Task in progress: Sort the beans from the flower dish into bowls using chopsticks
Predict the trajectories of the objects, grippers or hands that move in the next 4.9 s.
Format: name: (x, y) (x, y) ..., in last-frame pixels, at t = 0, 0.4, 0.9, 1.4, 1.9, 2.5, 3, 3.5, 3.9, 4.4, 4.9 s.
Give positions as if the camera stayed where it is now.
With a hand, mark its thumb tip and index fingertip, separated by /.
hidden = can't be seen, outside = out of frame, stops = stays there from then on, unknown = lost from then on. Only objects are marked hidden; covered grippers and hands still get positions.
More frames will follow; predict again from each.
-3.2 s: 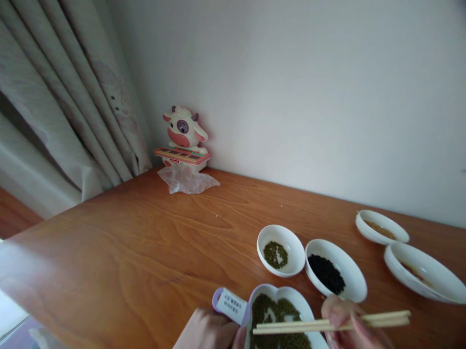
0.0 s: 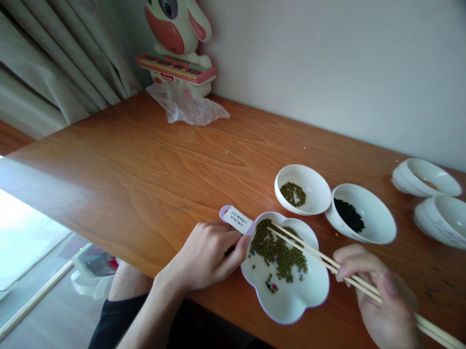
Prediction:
pair of wooden chopsticks: (353, 279) (352, 284) (351, 286) (365, 303) (369, 294) (370, 296) (369, 284) (361, 278) (356, 285) (357, 288) (358, 289)
right hand: (387, 277)/(345, 280) (383, 281)/(336, 281) (383, 285)/(334, 281) (432, 280)/(374, 316) (438, 270)/(379, 306) outside/(375, 309) (455, 269)/(377, 293) (428, 272)/(353, 280) (405, 282)/(343, 288) (400, 290)/(349, 294) (404, 292)/(348, 293)

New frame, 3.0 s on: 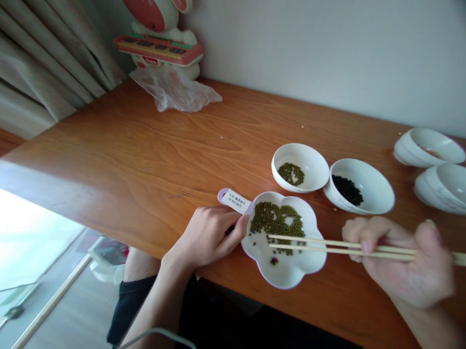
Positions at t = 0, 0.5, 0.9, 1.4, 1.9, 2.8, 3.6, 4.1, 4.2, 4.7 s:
pair of wooden chopsticks: (364, 249) (356, 244) (351, 250) (352, 253) (353, 254) (363, 242) (362, 238) (355, 243) (356, 240) (372, 242)
left hand: (247, 221)/(231, 236) (247, 221)/(231, 236) (247, 220)/(231, 236) (247, 220)/(231, 236) (247, 221)/(231, 237) (252, 221)/(234, 233) (247, 212)/(233, 221) stops
right hand: (449, 227)/(371, 256) (422, 232)/(348, 247) (398, 243)/(339, 254) (393, 251)/(344, 259) (397, 251)/(344, 259) (428, 227)/(365, 249) (464, 244)/(355, 241) (399, 234)/(339, 246) (415, 238)/(342, 246) outside/(367, 251)

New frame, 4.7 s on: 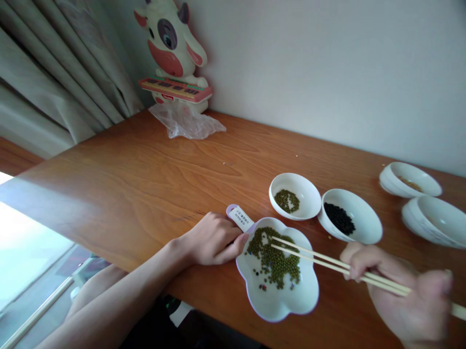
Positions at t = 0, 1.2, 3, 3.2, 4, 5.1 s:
pair of wooden chopsticks: (362, 275) (376, 275) hidden hidden (361, 290) (356, 288)
right hand: (464, 284)/(359, 285) (433, 252)/(376, 285) unknown

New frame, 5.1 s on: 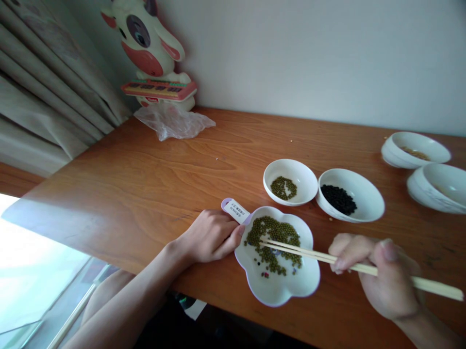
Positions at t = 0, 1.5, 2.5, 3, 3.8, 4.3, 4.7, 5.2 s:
pair of wooden chopsticks: (355, 266) (352, 266) (363, 269) (353, 266) (343, 263) (340, 262) (342, 259) (339, 254)
flower-shaped dish with purple handle: (277, 255) (276, 254) (286, 256) stops
left hand: (243, 232)/(230, 241) (243, 230)/(230, 240) (253, 234)/(234, 248) stops
right hand: (383, 246)/(344, 273) outside/(375, 284) (421, 240)/(365, 284) (402, 237)/(354, 277) (390, 234)/(341, 271) (383, 231)/(344, 273) (381, 223)/(349, 267) (378, 225)/(342, 261)

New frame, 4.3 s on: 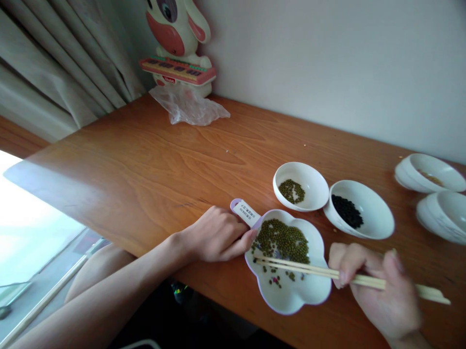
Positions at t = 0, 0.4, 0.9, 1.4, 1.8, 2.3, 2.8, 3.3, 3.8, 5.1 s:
pair of wooden chopsticks: (346, 277) (346, 273) (345, 269) (343, 270) (343, 270) (346, 273) (350, 276) (367, 279) (383, 284) (383, 286)
right hand: (397, 253)/(348, 288) (395, 244)/(354, 283) (391, 246)/(347, 276) (388, 243)/(349, 279) (384, 240)/(351, 278) (387, 238)/(358, 282) (392, 237)/(367, 284) (415, 240)/(383, 289) (456, 250)/(402, 295) outside/(387, 300)

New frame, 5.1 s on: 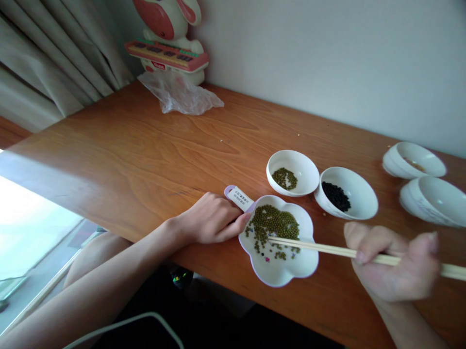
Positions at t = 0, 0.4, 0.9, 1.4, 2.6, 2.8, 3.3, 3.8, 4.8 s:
pair of wooden chopsticks: (363, 256) (347, 262) (352, 254) (347, 265) (375, 257) (380, 251) (380, 255) (361, 255) (375, 250)
right hand: (435, 235)/(366, 267) (409, 239)/(348, 274) (419, 237)/(354, 264) (408, 250)/(344, 272) (444, 225)/(381, 268) (462, 226)/(390, 264) (456, 224)/(391, 268) (419, 229)/(359, 263) (438, 224)/(373, 260)

